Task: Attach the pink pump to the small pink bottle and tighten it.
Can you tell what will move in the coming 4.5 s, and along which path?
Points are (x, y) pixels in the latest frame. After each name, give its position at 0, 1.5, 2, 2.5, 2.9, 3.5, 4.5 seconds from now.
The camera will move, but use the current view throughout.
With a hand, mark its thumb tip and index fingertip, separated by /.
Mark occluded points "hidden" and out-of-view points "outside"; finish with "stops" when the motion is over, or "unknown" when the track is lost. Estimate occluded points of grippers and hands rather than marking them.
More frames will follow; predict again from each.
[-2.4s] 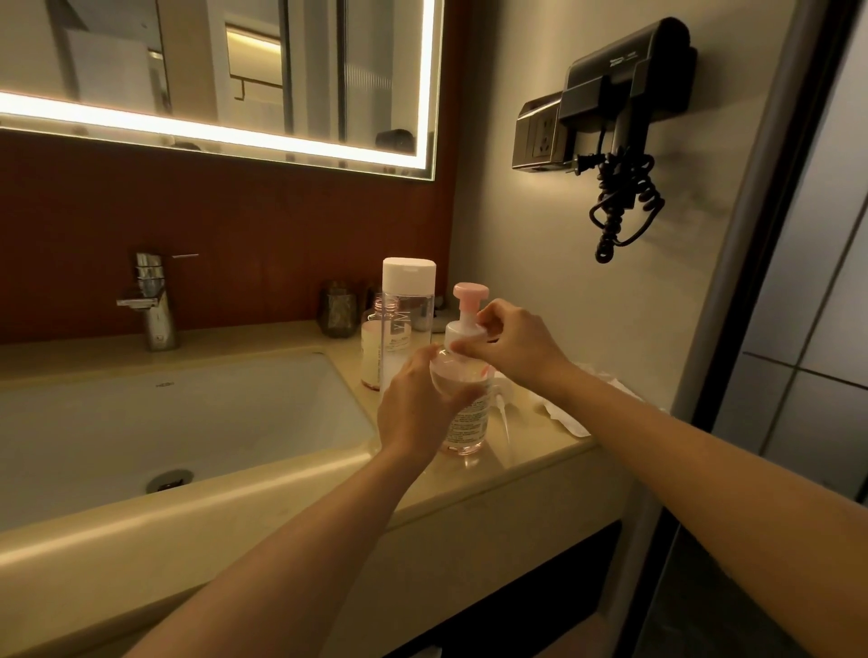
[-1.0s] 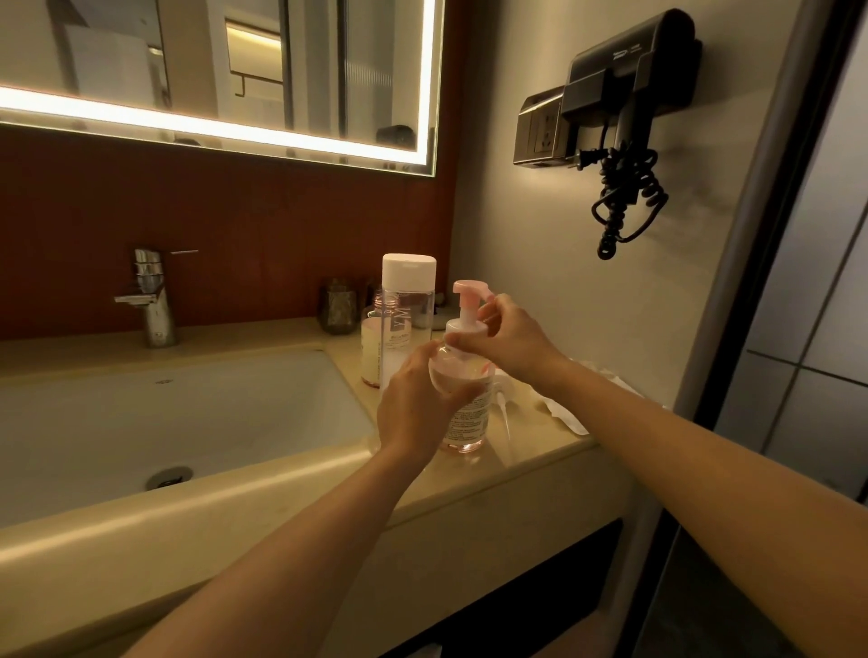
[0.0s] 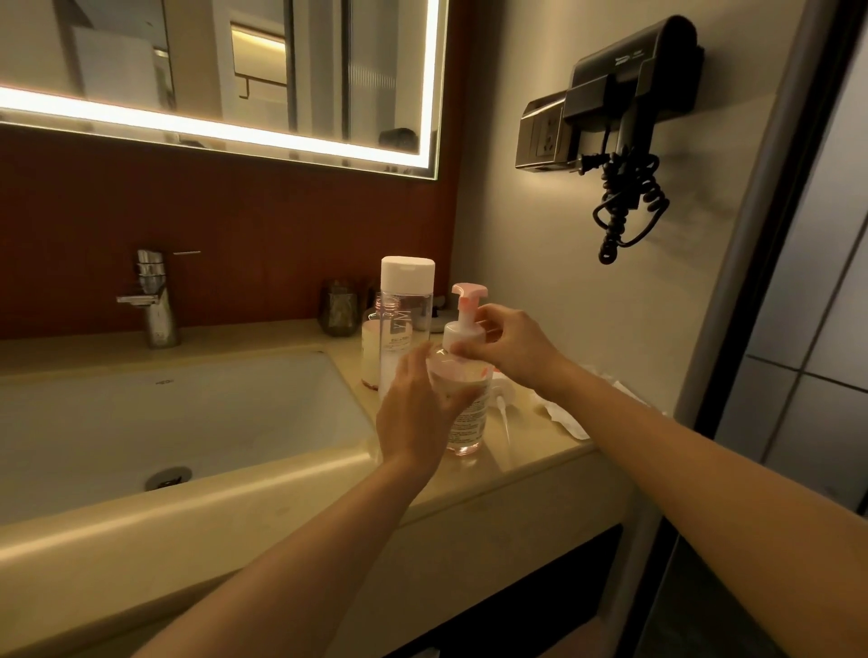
small pink bottle: (377, 346) (385, 347) (395, 371) (418, 403) (418, 406) stops
pink pump: (500, 395) (501, 392) (513, 376) (492, 270) (476, 209) (414, 326) (411, 327)
left hand: (485, 382)/(432, 339) (407, 347)/(359, 319) (412, 373)/(380, 343) (437, 408)/(399, 365) stops
right hand: (446, 341)/(459, 314) (486, 371)/(495, 386) (505, 364)/(520, 375) (495, 255)/(500, 271) (476, 210)/(496, 204) (415, 342)/(428, 315) (422, 323)/(416, 308)

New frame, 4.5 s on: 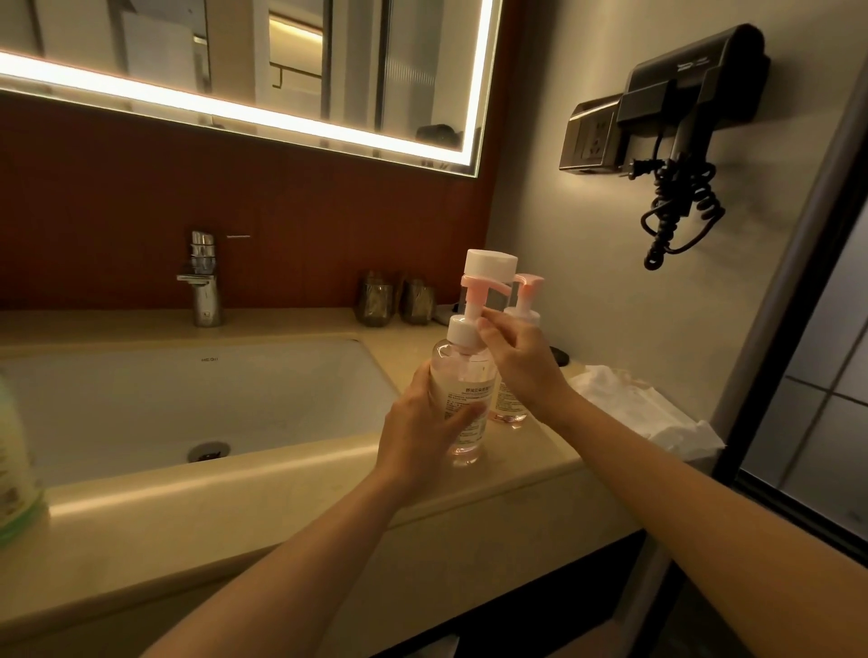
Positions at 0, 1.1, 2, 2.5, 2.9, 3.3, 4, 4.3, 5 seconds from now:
right hand: (476, 317)/(467, 303) (458, 330)/(472, 310) (459, 321)/(463, 306) (458, 332)/(471, 307) (460, 327)/(471, 302) (460, 318)/(472, 302) (449, 333)/(474, 311) (448, 323)/(477, 300) (457, 326)/(472, 314)

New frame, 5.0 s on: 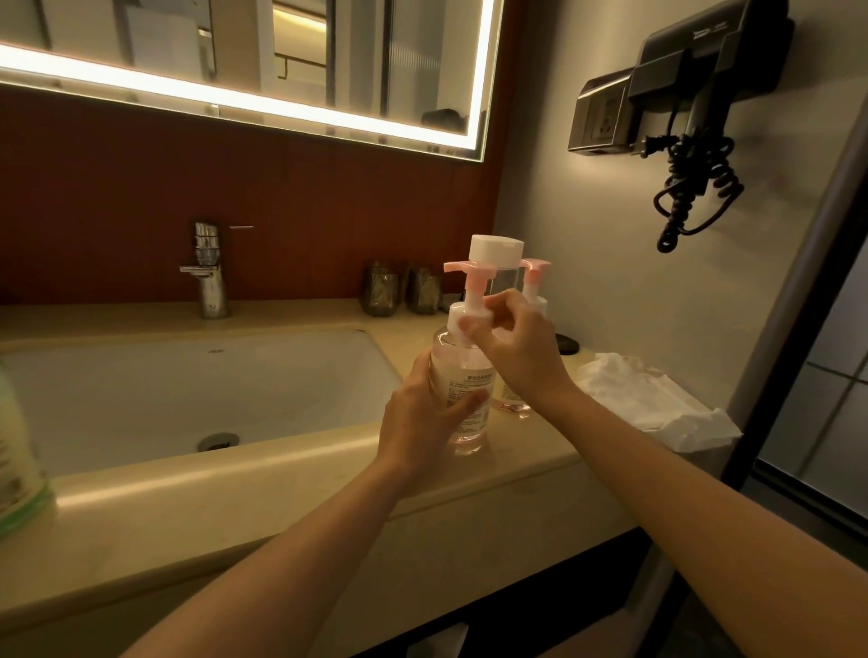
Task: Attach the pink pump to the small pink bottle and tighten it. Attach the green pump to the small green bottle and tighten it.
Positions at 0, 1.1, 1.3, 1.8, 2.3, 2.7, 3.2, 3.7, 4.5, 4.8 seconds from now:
small green bottle: (19, 454) (19, 454) (19, 454) (19, 454) (19, 454) (19, 454) outside outside outside outside
left hand: (485, 389)/(445, 343) (461, 375)/(411, 333) (348, 360)/(329, 337) outside outside outside outside outside outside outside
right hand: (461, 313)/(476, 300) (459, 287)/(484, 284) (341, 281)/(358, 277) (12, 388)/(24, 386) outside outside outside outside outside outside

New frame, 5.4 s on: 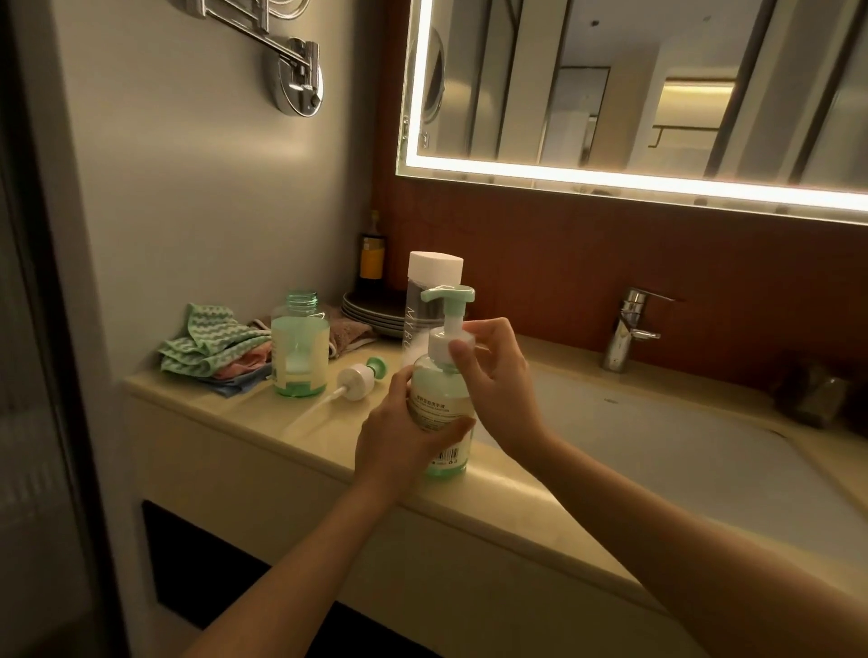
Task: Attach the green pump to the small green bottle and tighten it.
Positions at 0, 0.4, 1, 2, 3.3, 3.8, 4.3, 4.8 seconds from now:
right hand: (450, 336)/(462, 327) (423, 335)/(438, 315) (454, 326)/(441, 324) (441, 327)/(438, 318) (436, 339)/(469, 333) (431, 348)/(458, 319) (440, 329)/(452, 318) (440, 340)/(447, 314)

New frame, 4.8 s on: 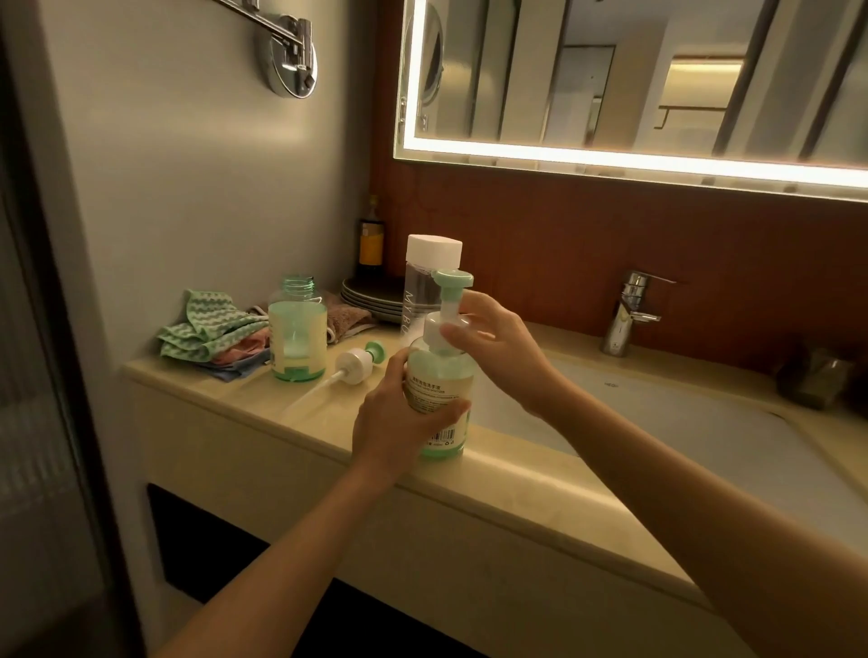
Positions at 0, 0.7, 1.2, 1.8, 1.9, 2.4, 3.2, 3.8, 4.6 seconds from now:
small green bottle: (439, 396) (439, 397) (414, 376) (394, 353) stops
green pump: (446, 315) (447, 317) (424, 300) (416, 291) stops
small green bottle: (297, 330) (297, 330) (297, 330) (297, 330) (297, 330) (297, 330) (302, 327) (311, 354) (309, 357)
green pump: (355, 365) (355, 365) (355, 365) (333, 356) (323, 355) (272, 327) (324, 188) (290, 262) (291, 267)
left hand: (467, 401)/(421, 347) (468, 401)/(422, 349) (361, 344)/(335, 329) (301, 362)/(301, 369) (287, 362)/(289, 374) (249, 363)/(252, 375) (330, 331)/(278, 294) (337, 348)/(290, 310) (336, 348)/(289, 309)
right hand: (435, 321)/(443, 296) (435, 326)/(447, 304) (416, 311)/(430, 293) (402, 318)/(401, 326) (361, 346)/(357, 363) (285, 319)/(294, 333) (343, 191)/(366, 192) (298, 278)/(317, 260) (292, 285)/(321, 260)

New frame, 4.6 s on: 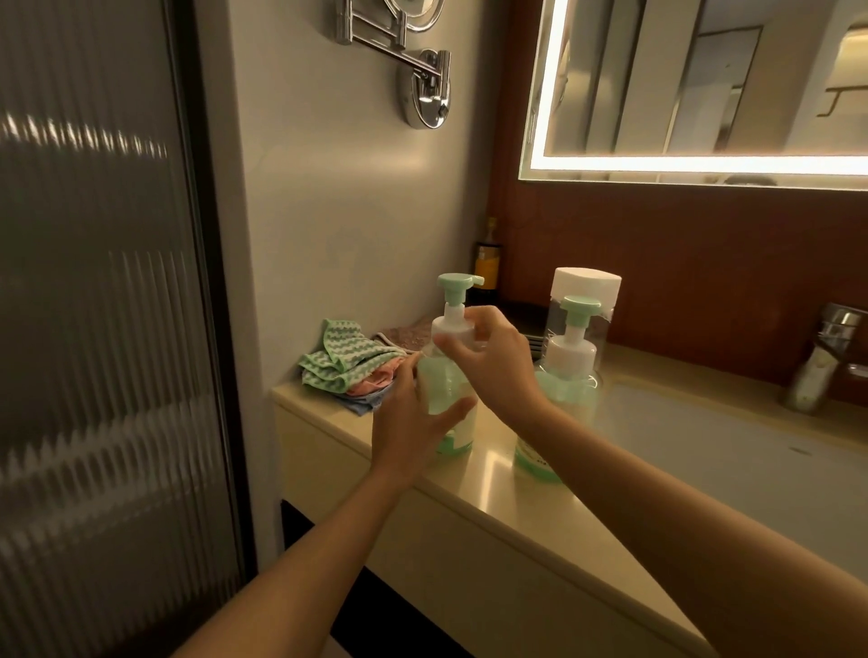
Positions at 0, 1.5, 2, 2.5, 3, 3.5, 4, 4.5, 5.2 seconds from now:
right hand: (436, 328)/(463, 299) (447, 305)/(464, 290) (432, 316)/(455, 294) (434, 311)/(453, 292) (438, 313)/(454, 296) (442, 310)/(445, 299) (419, 323)/(466, 305) (423, 320)/(465, 299) (426, 334)/(460, 308)

